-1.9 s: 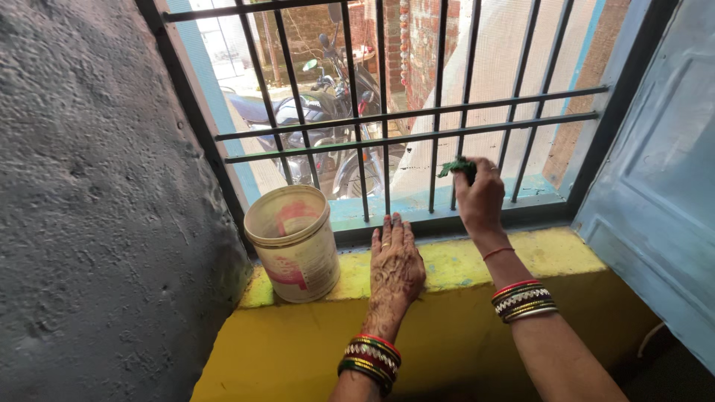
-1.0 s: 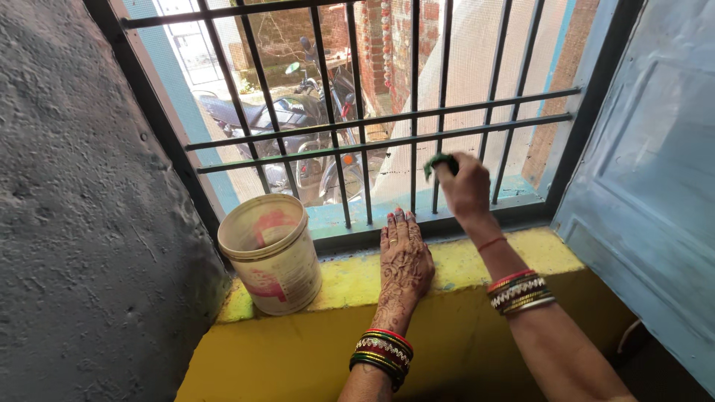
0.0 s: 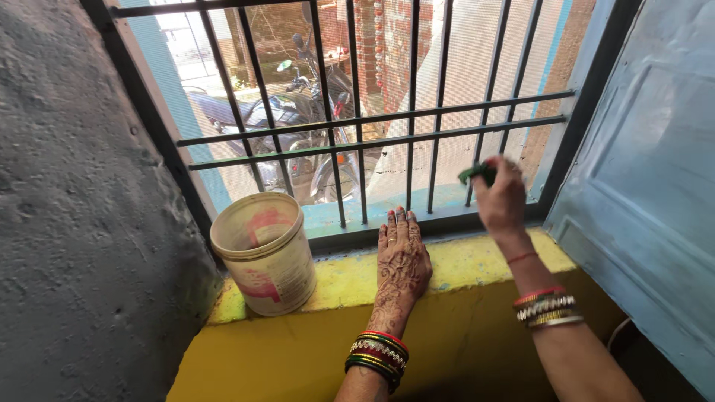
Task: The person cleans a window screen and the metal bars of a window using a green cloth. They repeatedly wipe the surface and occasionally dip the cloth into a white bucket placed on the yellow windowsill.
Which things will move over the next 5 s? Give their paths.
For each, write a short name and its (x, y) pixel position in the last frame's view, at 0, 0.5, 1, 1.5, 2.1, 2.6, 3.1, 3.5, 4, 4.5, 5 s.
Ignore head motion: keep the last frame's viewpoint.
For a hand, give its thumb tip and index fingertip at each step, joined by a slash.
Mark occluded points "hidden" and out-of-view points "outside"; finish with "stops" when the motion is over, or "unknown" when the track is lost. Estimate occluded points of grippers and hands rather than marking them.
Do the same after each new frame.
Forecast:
green cloth: (478, 173) (472, 188) (454, 208) (437, 211) (481, 203) (477, 193) (493, 159) (474, 173) (477, 170) stops
left hand: (419, 244)/(407, 211) (422, 243)/(408, 212) (421, 244)/(408, 213) (420, 244)/(407, 214) (432, 240)/(431, 209) (458, 233)/(452, 203) (469, 234)/(453, 203) (466, 229)/(453, 196) (454, 216)/(437, 178) (455, 222)/(437, 181) (455, 222)/(436, 181)
right hand: (472, 175)/(486, 164) (471, 191)/(483, 181) (463, 208)/(459, 204) (448, 209)/(439, 206) (492, 206)/(480, 198) (479, 198)/(480, 188) (488, 164)/(496, 158) (470, 175)/(481, 166) (471, 172)/(481, 163) (473, 168)/(482, 163) (467, 168)/(483, 169)

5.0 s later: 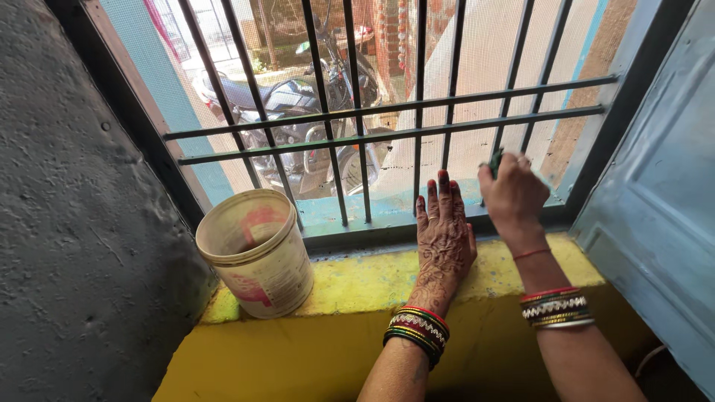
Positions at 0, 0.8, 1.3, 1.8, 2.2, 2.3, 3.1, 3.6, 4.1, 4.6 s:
green cloth: (496, 163) (489, 178) (524, 145) (531, 132) (517, 173) (525, 157) (518, 185) (535, 188) hidden hidden
left hand: (468, 225)/(449, 180) (467, 223)/(450, 179) (467, 224)/(449, 179) (466, 223)/(449, 179) (467, 222)/(449, 180) (466, 221)/(451, 178) (465, 222)/(449, 181) (461, 224)/(447, 183) (459, 228)/(444, 186) (436, 236)/(422, 198)
right hand: (485, 165)/(503, 166) (481, 183)/(498, 179) (514, 144)/(533, 138) (518, 127)/(536, 133) (509, 176)/(523, 177) (513, 157)/(528, 157) (516, 203)/(519, 187) (532, 206)/(532, 196) (524, 211)/(519, 204) (534, 216)/(529, 205)

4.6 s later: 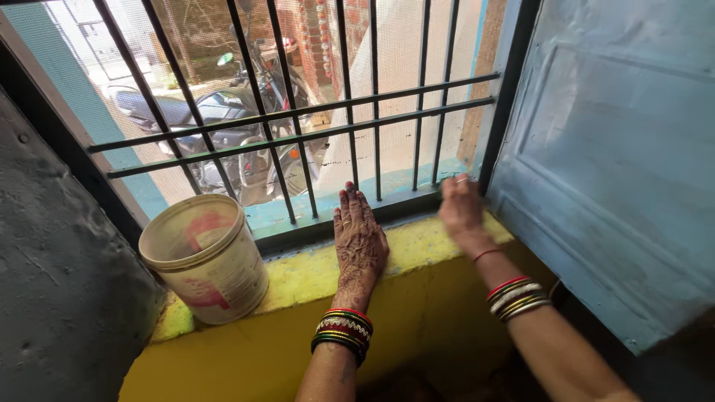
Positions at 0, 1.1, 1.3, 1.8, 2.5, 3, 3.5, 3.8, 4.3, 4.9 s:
green cloth: hidden (393, 214) (431, 208) (383, 228) (400, 217) (403, 222) (364, 235) (357, 239) (389, 205) (365, 215)
left hand: (374, 224)/(357, 191) (367, 226)/(349, 196) (369, 226)/(351, 197) (368, 225)/(349, 198) (351, 242)/(326, 213) (333, 248)/(308, 221) stops
right hand: (453, 196)/(448, 187) (407, 219)/(390, 213) (442, 207)/(426, 207) (393, 223)/(383, 222) (407, 218)/(395, 216) (411, 216)/(397, 215) (375, 229)/(367, 231) (360, 237)/(350, 233) (398, 198)/(387, 197) (371, 210)/(362, 211)

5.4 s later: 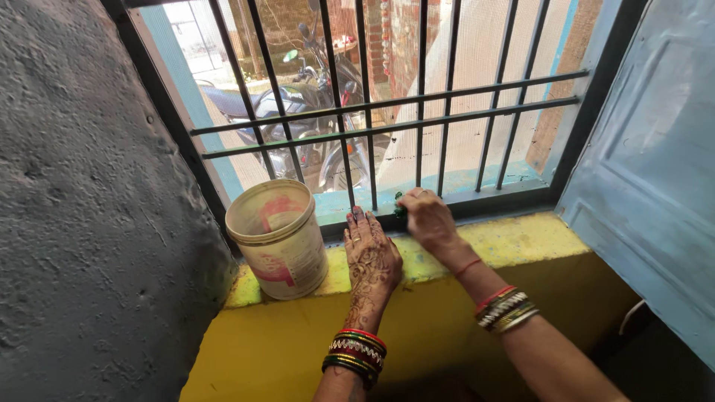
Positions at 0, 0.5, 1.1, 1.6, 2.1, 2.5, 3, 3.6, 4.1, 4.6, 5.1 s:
green cloth: (401, 207) (413, 204) (448, 207) (404, 227) (398, 234) (472, 220) (396, 226) (278, 165) (283, 205) (402, 185) hidden
white bucket with pink label: (277, 240) (277, 240) (277, 240) (277, 240) (277, 240) (277, 240) (277, 240) (277, 240) (280, 240) (398, 222) (508, 204)
left hand: (385, 238)/(364, 210) (386, 239)/(366, 212) (385, 239)/(367, 210) (384, 240)/(366, 213) (383, 239)/(364, 213) (384, 238)/(366, 212) (385, 240)/(369, 212) (286, 206)/(269, 191) (307, 232)/(268, 208) (423, 214)/(387, 170) (527, 208)/(498, 159)
right hand: (411, 205)/(400, 206) (427, 211)/(416, 209) (463, 213)/(453, 213) (407, 238)/(408, 229) (399, 234)/(392, 227) (471, 216)/(465, 211) (409, 221)/(394, 214) (287, 164)/(272, 157) (284, 197)/(269, 202) (412, 182)/(396, 188) (503, 184)/(503, 184)

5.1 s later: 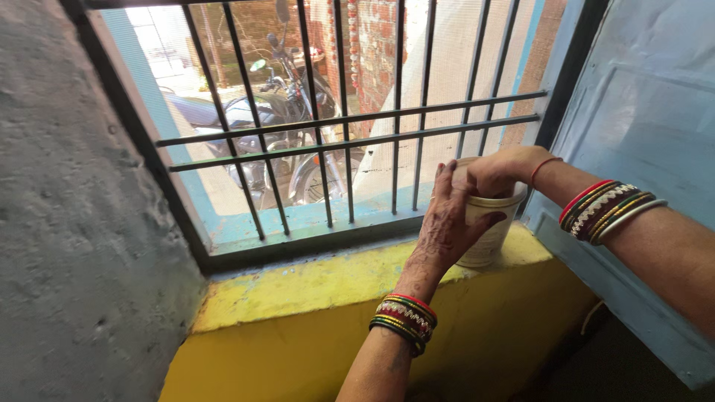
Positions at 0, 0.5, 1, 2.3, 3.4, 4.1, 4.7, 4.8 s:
green cloth: hidden hidden hidden (465, 184) (493, 169) (489, 163) (486, 157) (483, 140)
left hand: (500, 218)/(472, 172) (478, 190)/(451, 162) (482, 189)/(451, 163) (405, 238)/(393, 213) (376, 240)/(360, 213) (378, 244)/(366, 220) (340, 249)/(326, 224) (330, 253)/(313, 226)
right hand: (476, 196)/(475, 195) (465, 190)/(455, 192) (468, 194)/(465, 201) (457, 167)/(456, 185) (470, 166)/(473, 160) (455, 168)/(455, 183) (478, 153)/(475, 142) (473, 152)/(471, 129)

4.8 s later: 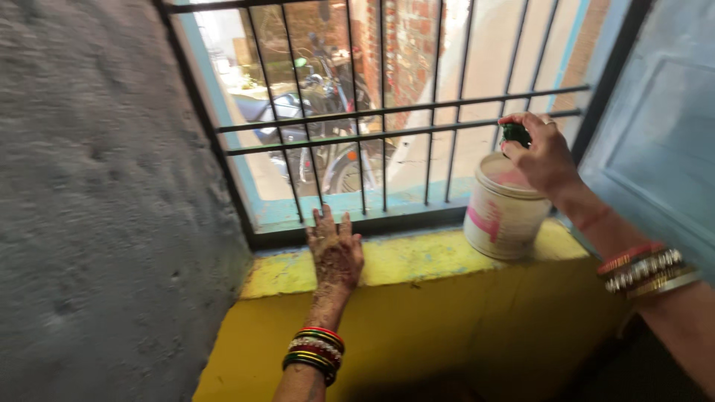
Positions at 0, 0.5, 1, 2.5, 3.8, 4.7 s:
green cloth: (515, 134) (356, 231) (363, 227) (387, 184) (356, 151) (396, 126)
left hand: (360, 237)/(345, 211) (353, 237)/(327, 210) (344, 234)/(327, 207) (345, 239)/(326, 210) (344, 239)/(331, 214) (345, 240)/(333, 214)
right hand: (505, 145)/(503, 123) (364, 219)/(354, 216) (369, 216)/(359, 217) (385, 189)/(387, 172) (361, 148)/(358, 152) (403, 115)/(394, 106)

